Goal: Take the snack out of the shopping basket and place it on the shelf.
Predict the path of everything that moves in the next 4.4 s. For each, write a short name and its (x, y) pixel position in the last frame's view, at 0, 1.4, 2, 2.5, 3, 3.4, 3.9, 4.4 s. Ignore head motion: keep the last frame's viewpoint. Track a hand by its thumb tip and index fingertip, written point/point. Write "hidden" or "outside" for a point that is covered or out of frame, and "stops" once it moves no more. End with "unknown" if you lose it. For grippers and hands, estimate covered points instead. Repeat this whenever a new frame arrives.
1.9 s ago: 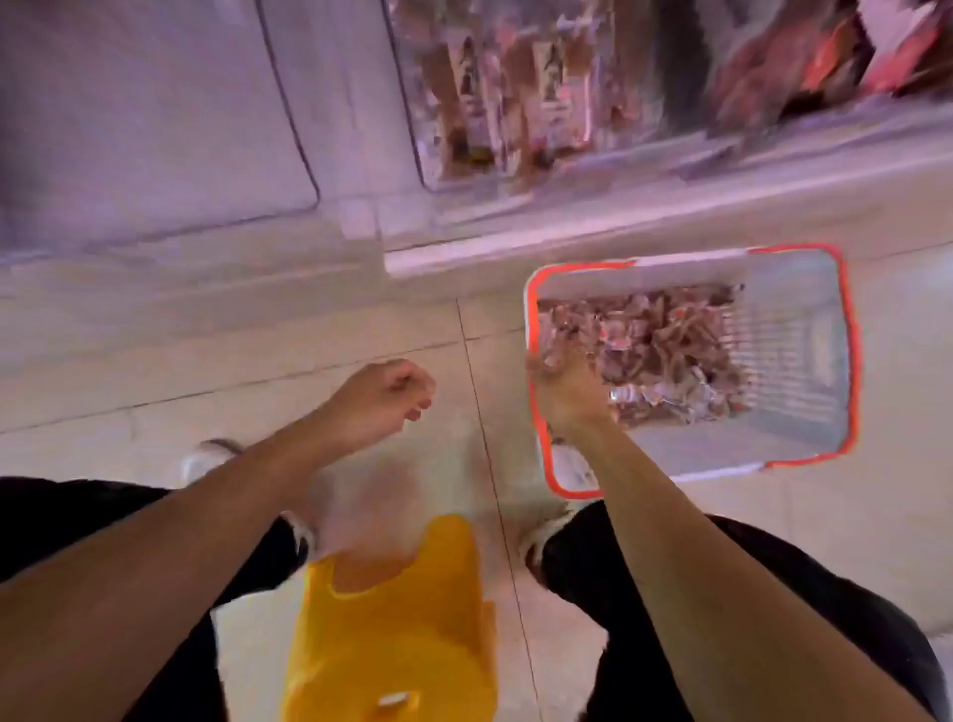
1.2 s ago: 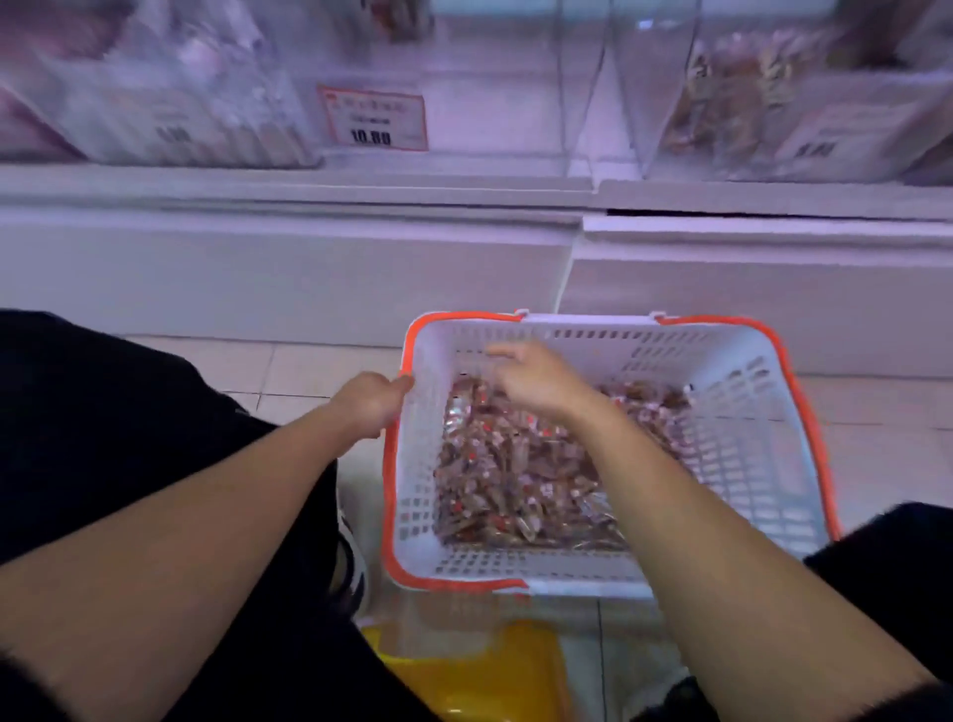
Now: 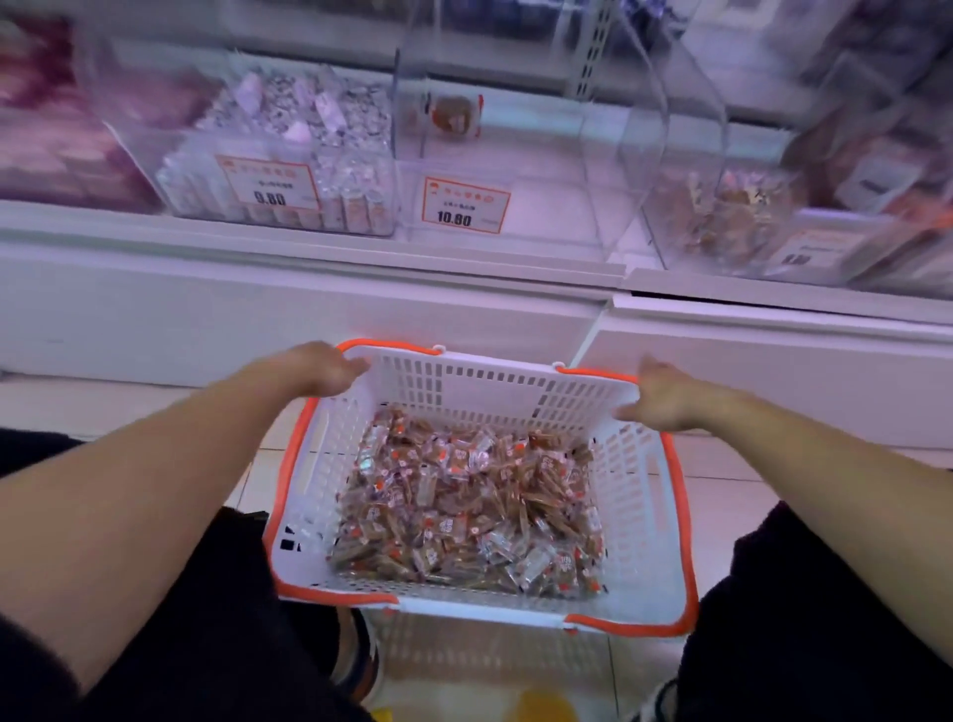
clear plastic bin with 10.80 price tag: (524, 149) (528, 160) (532, 173) stops
bunch of clear-wrapped brown snacks: hidden hidden hidden hidden (472, 495) (463, 493) (457, 496) (463, 470)
left hand: (369, 353)/(334, 365) (461, 209)/(458, 205) (440, 357)/(430, 348) (415, 540)/(379, 493) (403, 537)/(394, 513) (434, 501)/(408, 494) (437, 496)/(419, 465) (451, 451)/(463, 463)
right hand: (614, 411)/(640, 369) (550, 219)/(555, 223) (531, 456)/(539, 445) (482, 536)/(521, 465) (482, 501)/(490, 499) (496, 476)/(501, 456) (490, 509)/(473, 483) (480, 487)/(467, 456)

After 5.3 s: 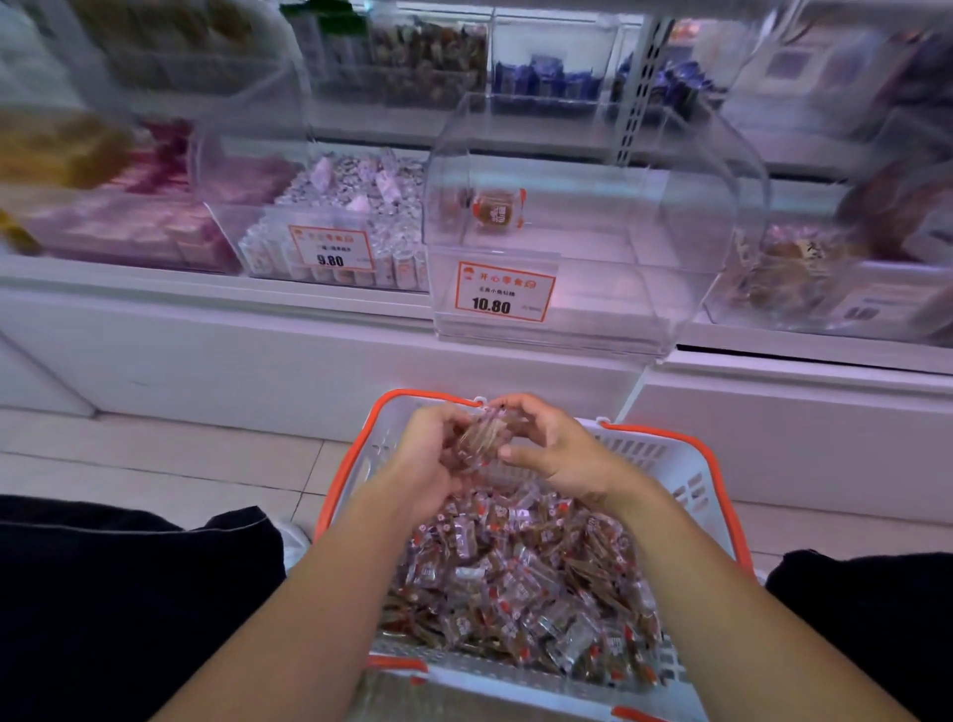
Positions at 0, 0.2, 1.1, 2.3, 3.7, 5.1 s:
bunch of clear-wrapped brown snacks: (482, 438) (467, 426) (487, 417) (484, 416) (485, 203) hidden
left hand: (473, 427)/(503, 423) (443, 405)/(473, 407) (459, 391)/(481, 400) (468, 374)/(471, 387) (435, 199)/(396, 229) (407, 629)/(401, 612)
right hand: (499, 455)/(489, 414) (476, 443)/(467, 401) (493, 444)/(488, 378) (478, 440)/(492, 400) (491, 242)/(519, 194) (561, 667)/(568, 611)

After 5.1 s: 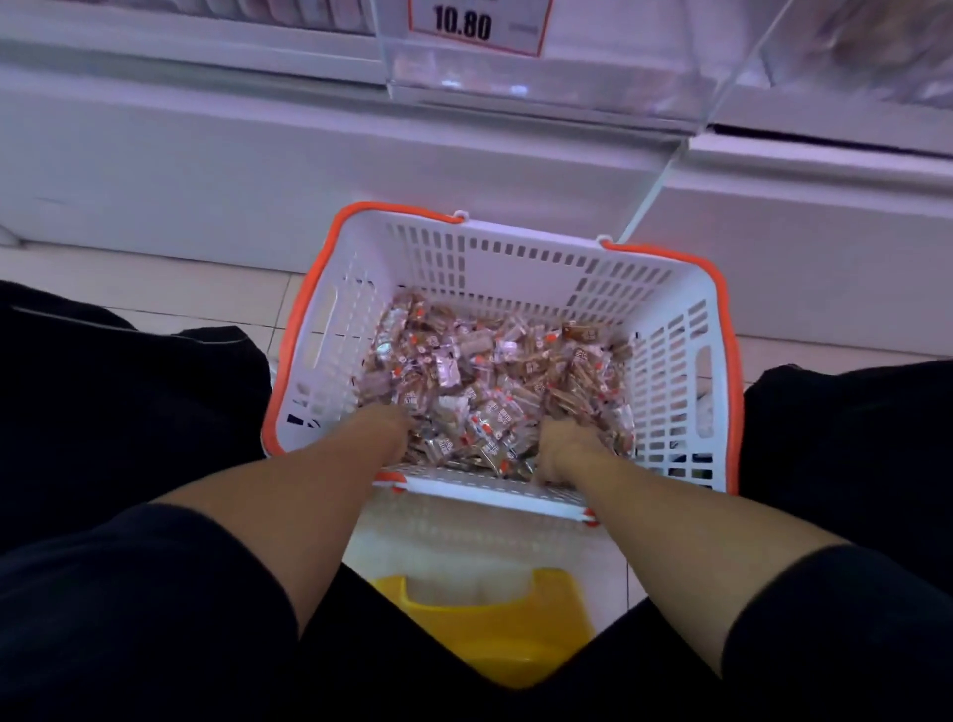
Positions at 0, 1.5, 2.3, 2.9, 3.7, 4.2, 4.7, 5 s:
bunch of clear-wrapped brown snacks: hidden (485, 301) (501, 283) (473, 254) (442, 26) outside outside outside
left hand: (393, 450)/(387, 436) (466, 298)/(482, 290) (489, 257)/(513, 263) (425, 185)/(479, 235) outside outside outside outside
right hand: (540, 479)/(550, 434) (503, 323)/(521, 309) (497, 303)/(507, 189) (469, 270)/(471, 193) (365, 26)/outside outside outside outside

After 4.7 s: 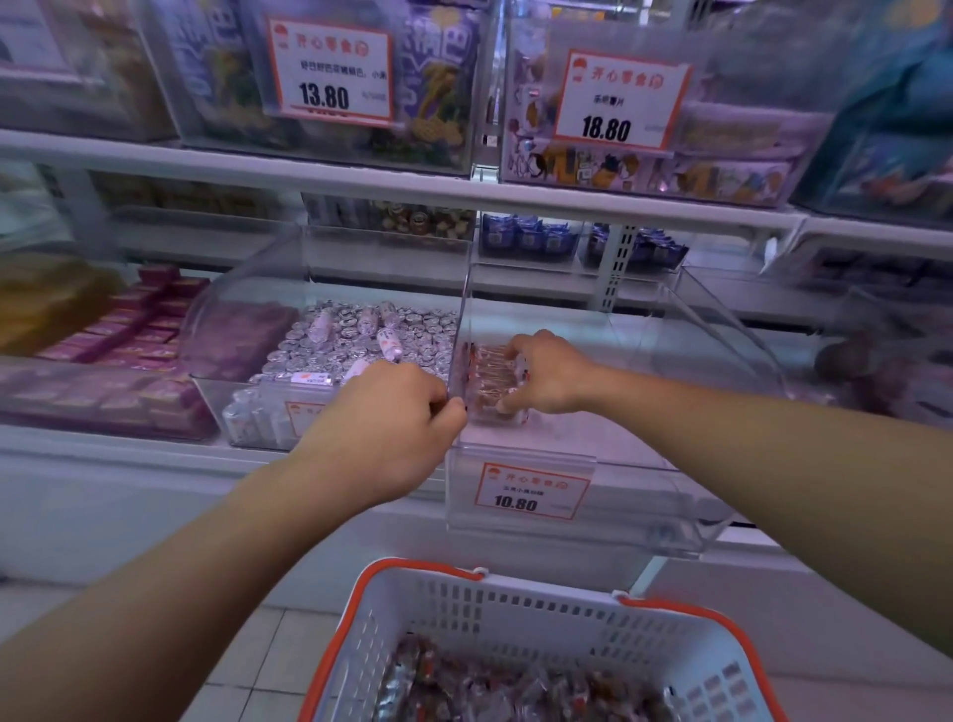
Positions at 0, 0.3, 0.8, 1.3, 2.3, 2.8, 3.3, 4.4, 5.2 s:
bunch of clear-wrapped brown snacks: hidden hidden hidden hidden outside outside (514, 716) (513, 655) (521, 622)
left hand: (455, 388)/(419, 431) (469, 387)/(428, 438) (453, 603)/(414, 614) outside outside outside (495, 703)/(489, 706) (488, 615)/(519, 627) (495, 586)/(507, 585)
right hand: (498, 410)/(505, 362) (491, 402)/(498, 357) (472, 630)/(480, 634) outside outside outside (539, 698)/(527, 687) (485, 690)/(499, 638) (494, 671)/(508, 601)

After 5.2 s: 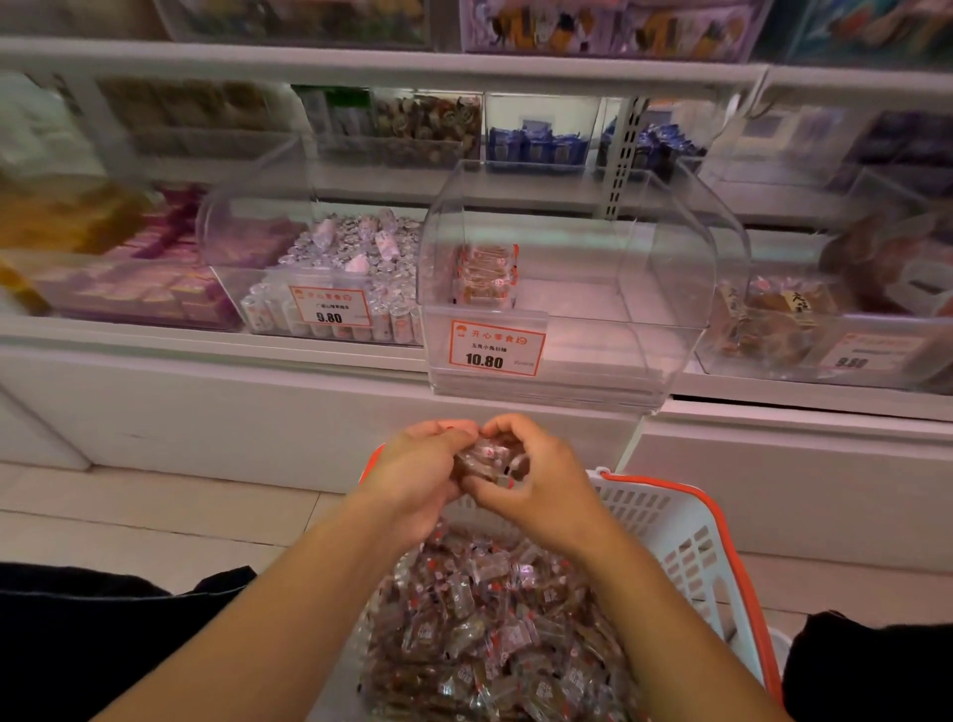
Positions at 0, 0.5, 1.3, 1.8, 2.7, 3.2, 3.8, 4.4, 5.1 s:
bunch of clear-wrapped brown snacks: (490, 459) (495, 234) (482, 283) stops
bunch of clear-wrapped brown snacks: hidden hidden hidden hidden (511, 647) (476, 617) (477, 551) (495, 566) (511, 562)
left hand: (471, 433)/(481, 433) (437, 265)/(409, 285) (427, 252)/(395, 277) (437, 617)/(420, 618) (405, 647)/(404, 641) (427, 599)/(421, 597) (451, 545)/(454, 543) (491, 529)/(519, 571) (523, 539)/(543, 551)
right hand: (462, 487)/(477, 438) (492, 259)/(499, 239) (476, 260)/(475, 238) (525, 686)/(538, 632) (530, 655)/(537, 646) (522, 618)/(529, 622) (504, 574)/(500, 565) (500, 565)/(507, 547) (528, 489)/(512, 503)

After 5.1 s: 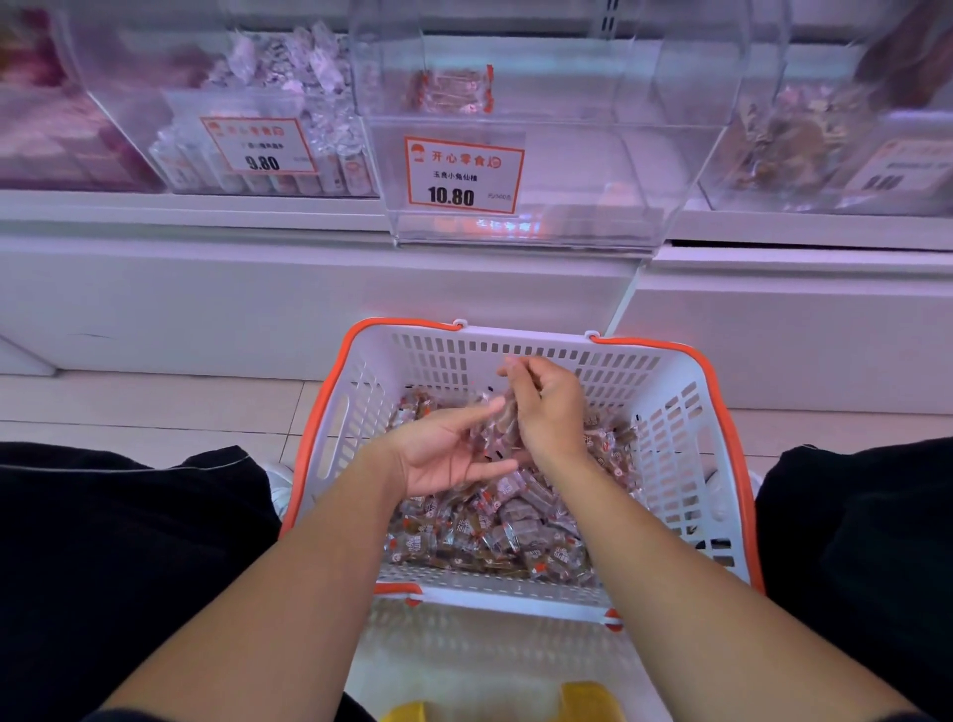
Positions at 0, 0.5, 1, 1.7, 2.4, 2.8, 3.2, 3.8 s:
bunch of clear-wrapped brown snacks: (500, 427) (473, 396) (474, 88) (436, 145) (444, 111) (444, 111) hidden hidden
left hand: (511, 403)/(532, 414) (475, 448)/(472, 397) (443, 55)/(438, 18) (373, 75)/(338, 84) (374, 279)/(342, 287) (447, 542)/(429, 527) (452, 559)/(445, 534) (428, 551)/(440, 533)
right hand: (515, 355)/(498, 371) (497, 410)/(462, 344) (475, 120)/(481, 72) (443, 172)/(454, 123) (466, 26)/(498, 89) (520, 571)/(564, 508) (517, 569)/(519, 502) (528, 513)/(518, 510)

